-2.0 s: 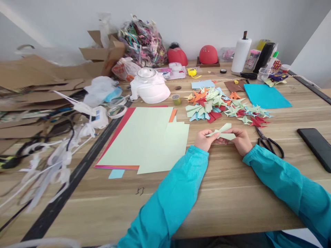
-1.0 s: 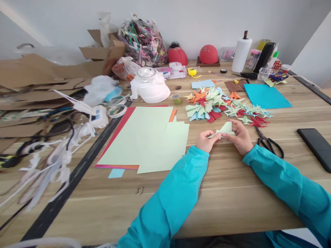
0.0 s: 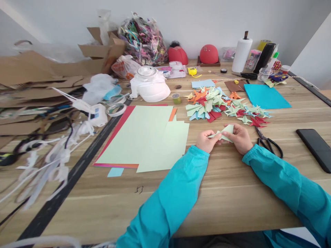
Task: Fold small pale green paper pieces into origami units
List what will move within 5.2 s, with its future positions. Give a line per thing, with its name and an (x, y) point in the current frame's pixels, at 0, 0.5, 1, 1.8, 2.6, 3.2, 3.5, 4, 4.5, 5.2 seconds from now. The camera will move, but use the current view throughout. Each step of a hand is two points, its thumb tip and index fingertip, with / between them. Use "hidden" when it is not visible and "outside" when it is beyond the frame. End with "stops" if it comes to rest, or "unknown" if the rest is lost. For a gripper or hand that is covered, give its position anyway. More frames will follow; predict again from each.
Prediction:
pale green folded origami paper: (226, 132) (226, 133) (224, 133) (223, 132) (224, 132) (226, 129) (225, 132) (210, 124) (214, 127) (215, 131)
left hand: (224, 134)/(218, 140) (224, 134)/(218, 140) (221, 133)/(216, 138) (222, 133)/(213, 137) (224, 134)/(216, 139) (214, 134)/(217, 128) (215, 135)/(217, 132) (219, 130)/(218, 132) (220, 131)/(219, 130) (223, 135)/(221, 133)
right hand: (224, 133)/(225, 127) (221, 137)/(222, 130) (227, 129)/(223, 131) (229, 127)/(222, 131) (224, 134)/(221, 137) (228, 127)/(224, 132) (228, 129)/(222, 137) (222, 133)/(221, 130) (223, 134)/(224, 136) (224, 136)/(223, 133)

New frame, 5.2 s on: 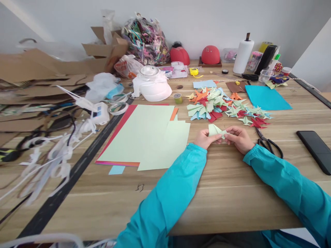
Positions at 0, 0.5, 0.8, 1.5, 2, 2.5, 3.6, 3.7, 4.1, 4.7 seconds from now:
pale green folded origami paper: (216, 131) (215, 132) (215, 133) (214, 131) (214, 133) (217, 133) (217, 134) (217, 131) (217, 137) (217, 138)
left hand: (224, 135)/(222, 133) (225, 136)/(223, 133) (224, 136)/(222, 133) (224, 136)/(220, 134) (223, 135)/(222, 133) (225, 134)/(225, 132) (215, 131)/(221, 128) (209, 127)/(215, 122) (224, 140)/(224, 131) (225, 140)/(223, 136)
right hand: (224, 136)/(224, 133) (224, 137)/(225, 133) (225, 137)/(226, 133) (225, 136)/(227, 135) (225, 135)/(227, 133) (227, 134)/(230, 133) (227, 134)/(230, 134) (227, 134)/(228, 135) (225, 138)/(222, 140) (225, 138)/(221, 138)

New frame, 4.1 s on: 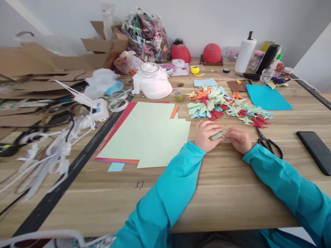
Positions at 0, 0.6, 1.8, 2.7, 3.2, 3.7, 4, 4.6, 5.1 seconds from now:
left hand: (225, 139)/(224, 130) (226, 139)/(223, 136) (225, 142)/(222, 135) (225, 140)/(221, 137) (224, 138)/(221, 138) (221, 135)/(219, 137) (222, 136)/(219, 137) (221, 137)/(218, 137) (221, 136)/(221, 133)

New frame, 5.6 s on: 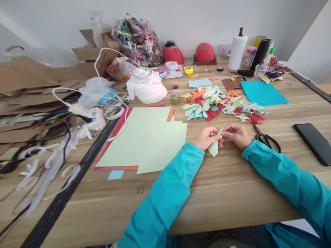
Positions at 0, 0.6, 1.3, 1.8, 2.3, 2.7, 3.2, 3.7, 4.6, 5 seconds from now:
pale green folded origami paper: (215, 145) (215, 146) (213, 147) (212, 147) (219, 132) stops
left hand: (225, 137)/(220, 136) (226, 138)/(222, 137) (225, 133)/(224, 138) (224, 133)/(222, 139) (218, 134)/(217, 139) (216, 137)/(214, 138) (215, 137)/(213, 139) (216, 138)/(213, 139) (216, 136)/(216, 138) (215, 137)/(215, 137)
right hand: (222, 134)/(222, 133) (222, 134)/(223, 134) (223, 133)/(222, 134) (224, 132)/(223, 136) (222, 133)/(219, 127) (220, 136)/(214, 134) (222, 136)/(216, 135) stops

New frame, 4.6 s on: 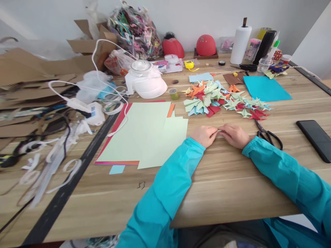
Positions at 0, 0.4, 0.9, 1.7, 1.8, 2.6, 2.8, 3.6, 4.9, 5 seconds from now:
right hand: (221, 133)/(217, 130) (221, 133)/(217, 132) (221, 133)/(218, 134) (222, 133)/(221, 137) (222, 133)/(221, 138) (221, 134)/(217, 134) (221, 134)/(217, 134) (219, 136)/(217, 134) (221, 136)/(219, 136) (221, 136)/(220, 137)

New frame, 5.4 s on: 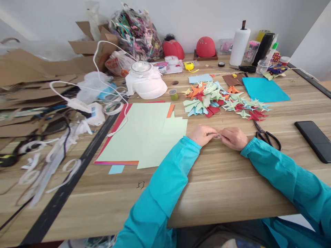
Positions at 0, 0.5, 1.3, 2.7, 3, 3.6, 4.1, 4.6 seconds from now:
left hand: (219, 136)/(219, 137) (217, 136)/(217, 137) (219, 135)/(217, 136) (220, 134)/(219, 130) (220, 133)/(220, 135) (218, 132)/(216, 131) (217, 129)/(216, 134) (220, 133)/(218, 135)

